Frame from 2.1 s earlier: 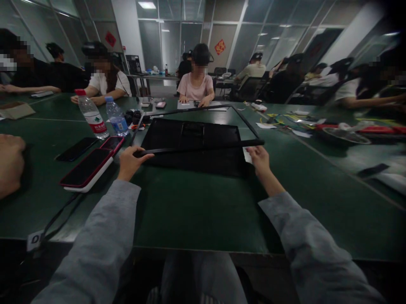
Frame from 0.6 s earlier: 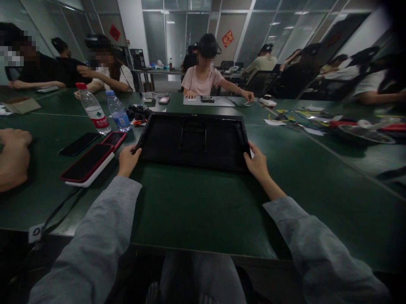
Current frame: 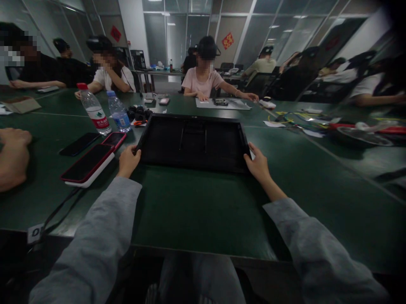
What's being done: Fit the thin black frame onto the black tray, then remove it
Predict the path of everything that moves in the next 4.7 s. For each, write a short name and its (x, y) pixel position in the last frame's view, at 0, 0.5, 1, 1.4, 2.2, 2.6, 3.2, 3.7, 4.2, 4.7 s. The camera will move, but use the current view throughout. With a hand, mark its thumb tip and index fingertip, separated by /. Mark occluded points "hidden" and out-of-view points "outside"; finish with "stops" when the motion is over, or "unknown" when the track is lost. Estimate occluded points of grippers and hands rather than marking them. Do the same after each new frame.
left hand: (139, 151)/(137, 147) (142, 151)/(141, 150) (143, 148)/(140, 152) (144, 149)/(140, 151) (142, 150)/(139, 149) (159, 147)/(156, 138) (167, 153)/(159, 142) (161, 155)/(157, 146) (169, 144)/(166, 135) (168, 143)/(166, 134)
right hand: (244, 154)/(247, 142) (245, 155)/(247, 144) (245, 154)/(248, 144) (247, 154)/(248, 144) (249, 155)/(249, 145) (225, 150)/(232, 136) (212, 154)/(219, 144) (210, 156)/(217, 146) (205, 150)/(211, 141) (206, 146)/(211, 135)

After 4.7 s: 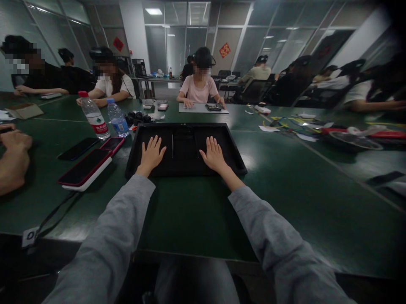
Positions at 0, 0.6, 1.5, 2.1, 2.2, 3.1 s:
right hand: (201, 151)/(206, 139) (207, 146)/(206, 142) (202, 147)/(208, 136) (203, 147)/(209, 136) (204, 146)/(211, 135) (233, 145)/(232, 141)

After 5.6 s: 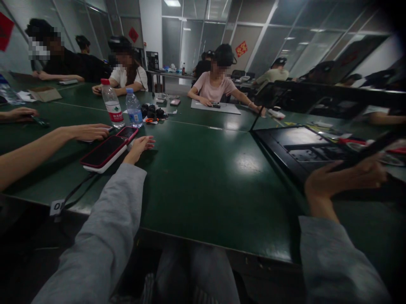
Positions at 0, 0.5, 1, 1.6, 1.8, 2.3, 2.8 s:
thin black rectangular frame: (317, 131) (258, 127) (212, 126) (206, 125) (208, 122) (205, 132) (201, 147)
left hand: (150, 136)/(153, 138) (147, 128)/(151, 132) (150, 130)/(152, 135) (148, 130)/(150, 134) (147, 131)/(150, 134) (154, 137)/(153, 140) (157, 147)/(154, 151)
right hand: (339, 165)/(374, 159) (297, 156)/(327, 143) unknown

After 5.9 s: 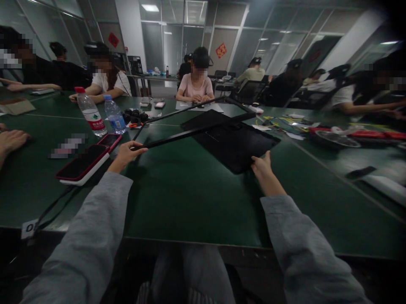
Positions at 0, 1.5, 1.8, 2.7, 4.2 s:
thin black rectangular frame: (197, 121) (193, 141) (191, 142) (187, 141) (185, 144)
black plastic tray: (230, 139) (193, 142) (191, 143) (184, 145) (184, 145)
left hand: (149, 149)/(142, 148) (157, 160)/(152, 156) (156, 154)/(152, 154) (137, 147)/(136, 145) (139, 147)/(137, 149)
right hand: (248, 154)/(260, 139) (238, 157)/(242, 145) (238, 157)/(242, 145) (235, 152)/(235, 144) (234, 154)/(234, 147)

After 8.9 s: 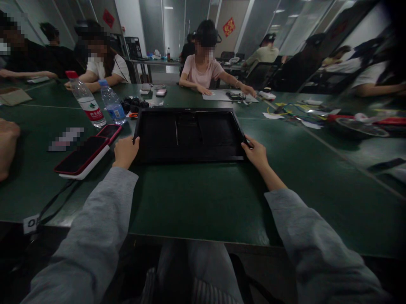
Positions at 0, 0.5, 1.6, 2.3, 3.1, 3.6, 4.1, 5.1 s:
left hand: (138, 139)/(134, 142) (135, 139)/(133, 140) (136, 138)/(132, 134) stops
right hand: (242, 144)/(244, 135) (240, 146)/(243, 136) (233, 145)/(236, 137) unknown

